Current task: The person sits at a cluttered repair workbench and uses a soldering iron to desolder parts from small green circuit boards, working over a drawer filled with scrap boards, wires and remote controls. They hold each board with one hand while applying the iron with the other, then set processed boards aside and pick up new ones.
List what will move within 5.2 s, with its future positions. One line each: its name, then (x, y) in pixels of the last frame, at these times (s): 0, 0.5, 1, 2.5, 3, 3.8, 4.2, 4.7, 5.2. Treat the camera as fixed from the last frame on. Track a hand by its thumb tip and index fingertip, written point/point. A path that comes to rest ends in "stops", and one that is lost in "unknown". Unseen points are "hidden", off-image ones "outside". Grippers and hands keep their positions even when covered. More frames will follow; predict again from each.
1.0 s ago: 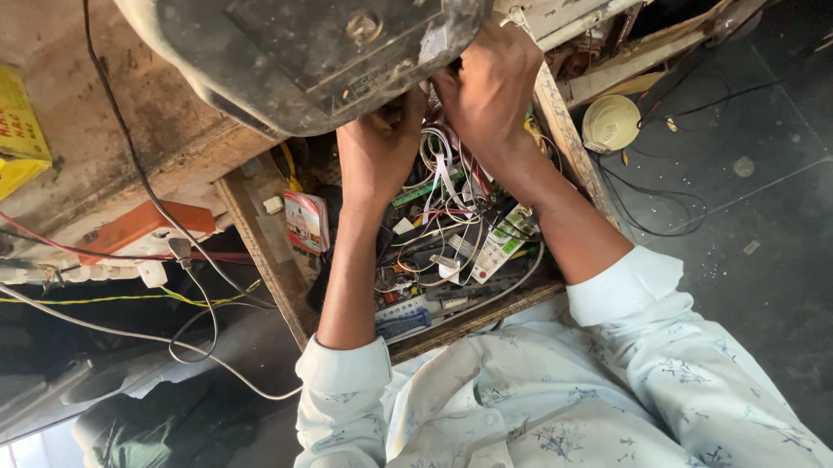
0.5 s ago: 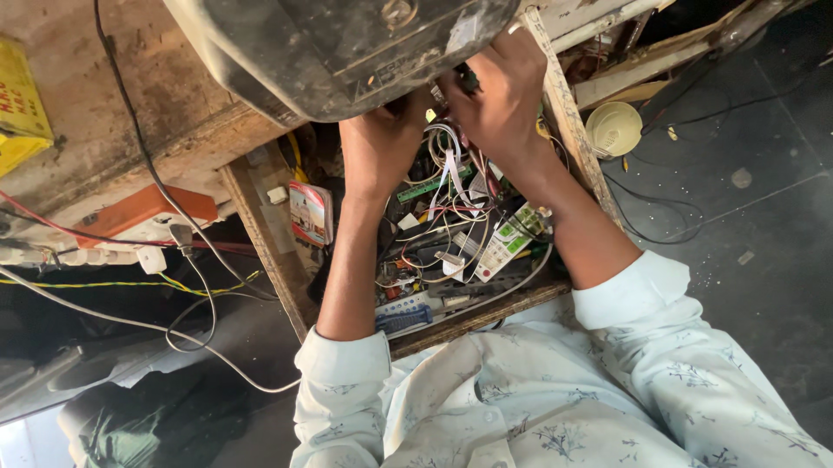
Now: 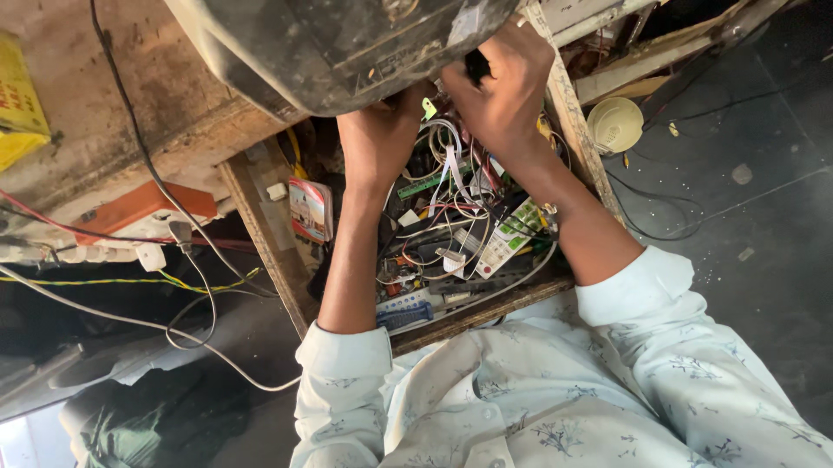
tiny light-green sensor board: (428, 108) (429, 107) (430, 107) (427, 107) (422, 109) (414, 113) (419, 116) stops
left hand: (414, 82)/(415, 68) (420, 79)/(421, 59) (422, 74)/(418, 53) (419, 81)/(422, 71) (461, 53)/(443, 45) (452, 92)/(451, 80) (459, 113)/(452, 108) (452, 108)/(451, 111) (447, 107)/(458, 104)
right hand: (454, 54)/(457, 37) (466, 53)/(462, 37) (450, 39)/(468, 2) (490, 92)/(497, 90) (479, 95)/(483, 88) (468, 37)/(459, 21) (508, 57)/(502, 56) (469, 148)/(471, 122) (469, 146)/(473, 120)

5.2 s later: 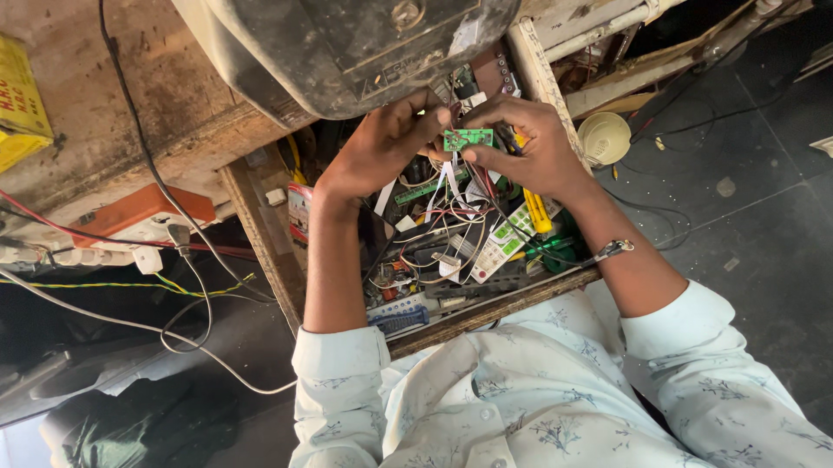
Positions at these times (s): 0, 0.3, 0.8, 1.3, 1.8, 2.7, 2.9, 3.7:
small green circuit board with wires: (469, 138) (477, 138) (474, 138) (484, 133) (486, 135) (471, 129) (475, 123) (490, 101)
tiny light-green sensor board: (418, 131) (418, 132) (417, 131) (422, 129) (419, 129) (412, 130) (419, 127) (432, 114)
left hand: (446, 117)/(456, 115) (460, 131)/(454, 124) (457, 132)/(452, 126) (467, 131)/(454, 127) (467, 125)/(458, 122) (457, 119)/(447, 117) (455, 113)/(442, 112) (464, 104)/(451, 77)
right hand: (466, 155)/(470, 130) (467, 150)/(472, 130) (472, 140)/(473, 133) (477, 147)/(476, 126) (480, 134)/(485, 135) (488, 136)/(473, 119) (490, 129)/(482, 111) (495, 111)/(498, 97)

